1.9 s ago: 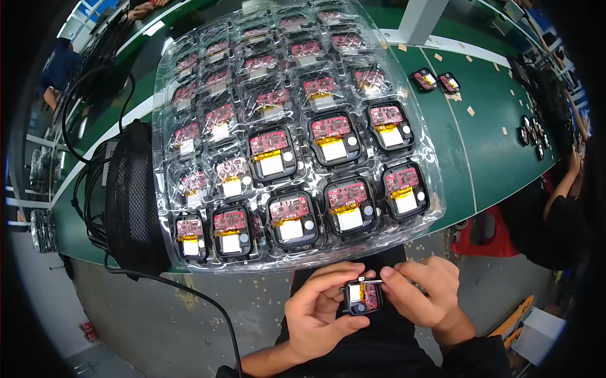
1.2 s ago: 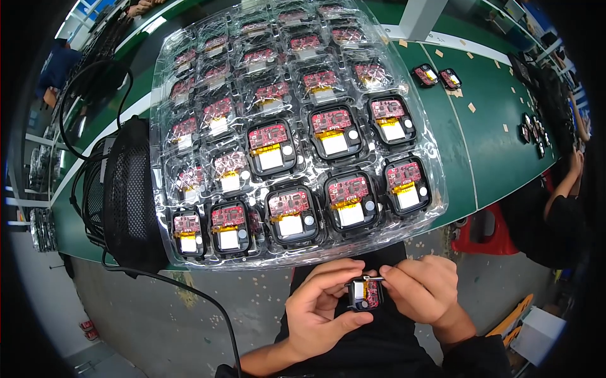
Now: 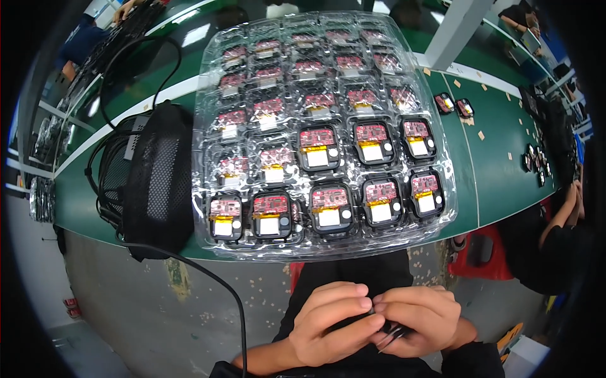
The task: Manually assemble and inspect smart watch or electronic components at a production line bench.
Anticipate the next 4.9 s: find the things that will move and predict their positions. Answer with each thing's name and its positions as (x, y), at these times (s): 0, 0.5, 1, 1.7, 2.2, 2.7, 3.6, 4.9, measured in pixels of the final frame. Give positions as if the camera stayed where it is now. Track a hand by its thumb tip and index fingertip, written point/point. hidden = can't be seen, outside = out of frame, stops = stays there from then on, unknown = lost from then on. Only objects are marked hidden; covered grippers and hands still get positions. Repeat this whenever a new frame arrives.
open smartwatch with red circuit board: (373, 308) (266, 157) (269, 150) (262, 154) stops
open smartwatch with red circuit board: (444, 103) (444, 103) (444, 103) (448, 137) (381, 309) (362, 287) (366, 289) (363, 293)
metal tweezers: (392, 336) hidden hidden hidden (408, 327) (383, 281) (401, 274) (375, 287)
left hand: (384, 323)/(379, 315) (381, 319)/(359, 319) (379, 315)/(367, 310) (374, 307)/(372, 301) (372, 323)/(385, 276) (362, 308)/(357, 262) (366, 314)/(360, 268) (370, 322)/(354, 274)
right hand: (361, 333)/(376, 308) (297, 183)/(285, 167) (320, 208)/(300, 170) (452, 143)/(458, 128) (383, 320)/(401, 309) (387, 288)/(388, 276) (383, 290)/(386, 271) (380, 291)/(385, 278)

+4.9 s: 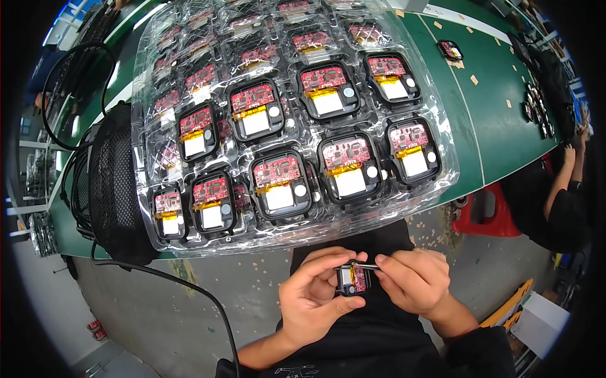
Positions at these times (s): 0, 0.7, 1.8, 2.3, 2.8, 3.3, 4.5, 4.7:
open smartwatch with red circuit board: (353, 279) (351, 279) (290, 332) (146, 160) (155, 153) stops
open smartwatch with red circuit board: (450, 51) (450, 51) (450, 51) (450, 51) (450, 51) (456, 71) (459, 242) (382, 283)
metal tweezers: (370, 266) (369, 265) (415, 283) (471, 229) (469, 96) (457, 98) (491, 259) (427, 283)
left hand: (366, 310)/(341, 256) (363, 302)/(346, 252) (332, 333)/(275, 329) (191, 174)/(171, 172) (182, 195)/(163, 167) (191, 197)/(168, 167) (390, 293)/(390, 294) (385, 282)/(392, 271)
right hand: (377, 269)/(380, 256) (374, 267)/(376, 259) (395, 283)/(401, 271) (462, 236)/(463, 218) (469, 106)/(469, 89) (449, 95)/(461, 78) (451, 272)/(467, 228) (380, 313)/(395, 286)

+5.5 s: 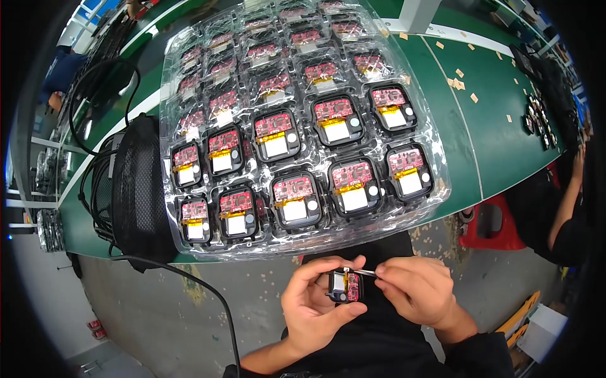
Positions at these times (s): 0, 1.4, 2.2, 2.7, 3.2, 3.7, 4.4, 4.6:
open smartwatch with red circuit board: (346, 286) (351, 282) (351, 282) (352, 285) (318, 320) (165, 130) (183, 122) (181, 125)
metal tweezers: (367, 272) (365, 271) (368, 273) (366, 274) (418, 275) (460, 198) (436, 158) (429, 149)
left hand: (366, 310)/(337, 262) (372, 307)/(341, 257) (369, 304)/(345, 258) (370, 305)/(344, 262) (353, 335)/(306, 302) (186, 122)/(151, 120) (201, 155)/(183, 131) (205, 153)/(181, 132)
right hand: (376, 281)/(381, 270) (375, 276)/(376, 266) (376, 278)/(378, 269) (374, 278)/(375, 271) (412, 276)/(418, 270) (462, 205)/(466, 195) (444, 163)/(443, 146) (429, 144)/(425, 115)

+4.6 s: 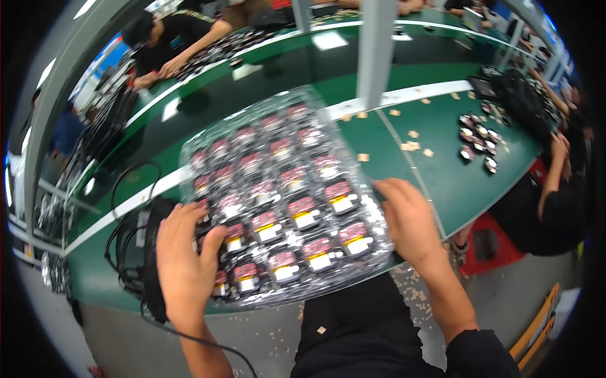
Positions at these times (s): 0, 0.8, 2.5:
metal tweezers: (395, 206) (363, 183) (363, 183)
left hand: (220, 232)/(201, 216) (373, 369)/(371, 360) (401, 341)/(400, 338)
right hand: (389, 205)/(382, 183) (461, 150)/(479, 116) (468, 141)/(474, 132)

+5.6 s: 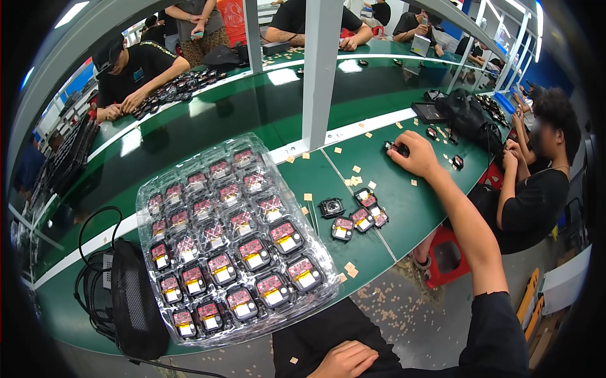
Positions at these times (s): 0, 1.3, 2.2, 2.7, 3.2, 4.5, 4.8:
metal tweezers: (312, 216) (312, 216) (312, 216) (312, 216) hidden hidden (328, 349)
open smartwatch with red circuit board: (342, 229) (342, 229) (342, 229) (342, 229) (342, 229) (303, 354) (294, 362)
open smartwatch with red circuit board: hidden hidden (407, 154) (383, 173) stops
left hand: (375, 356)/(372, 354) (371, 354)/(370, 353) (371, 352)/(369, 351) (371, 352)/(370, 351) (373, 354)/(370, 353) (328, 362)/(303, 363) (330, 375)/(295, 358)
right hand: (391, 152)/(399, 147) (403, 140)/(413, 126) (404, 156)/(411, 148) (324, 211)/(337, 208) (336, 186)/(341, 184) outside/(318, 353) outside/(304, 340)

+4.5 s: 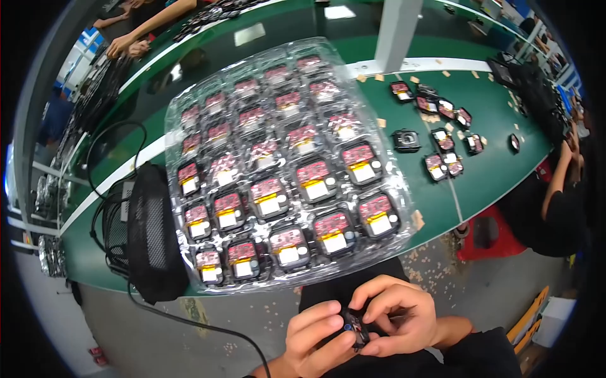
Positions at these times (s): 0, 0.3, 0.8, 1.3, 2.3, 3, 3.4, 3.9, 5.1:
metal tweezers: hidden (380, 317) (347, 301) (347, 302) (346, 304) hidden hidden (431, 212) (383, 295)
open smartwatch with red circuit board: (355, 329) (339, 336) (312, 312) (318, 313) (327, 316) (204, 174) (220, 164) (215, 169) (215, 169)
open smartwatch with red circuit board: (436, 167) (436, 167) (436, 167) (436, 167) (436, 167) (436, 167) (436, 167) (432, 195) (341, 311)
left hand: (367, 331)/(344, 333) (364, 347)/(336, 324) (322, 335)/(300, 293) (331, 336)/(309, 295) (338, 342)/(314, 301) (220, 193)/(195, 169) (227, 184)/(218, 172) (237, 210)/(235, 194) (329, 329)/(343, 288)
right hand: (358, 352)/(363, 322) (356, 360)/(351, 302) (359, 303)/(347, 291) (360, 302)/(350, 295) (363, 303)/(354, 295) (434, 196)/(445, 176) (433, 196)/(443, 177) (422, 207)/(438, 200) (368, 318)/(369, 291)

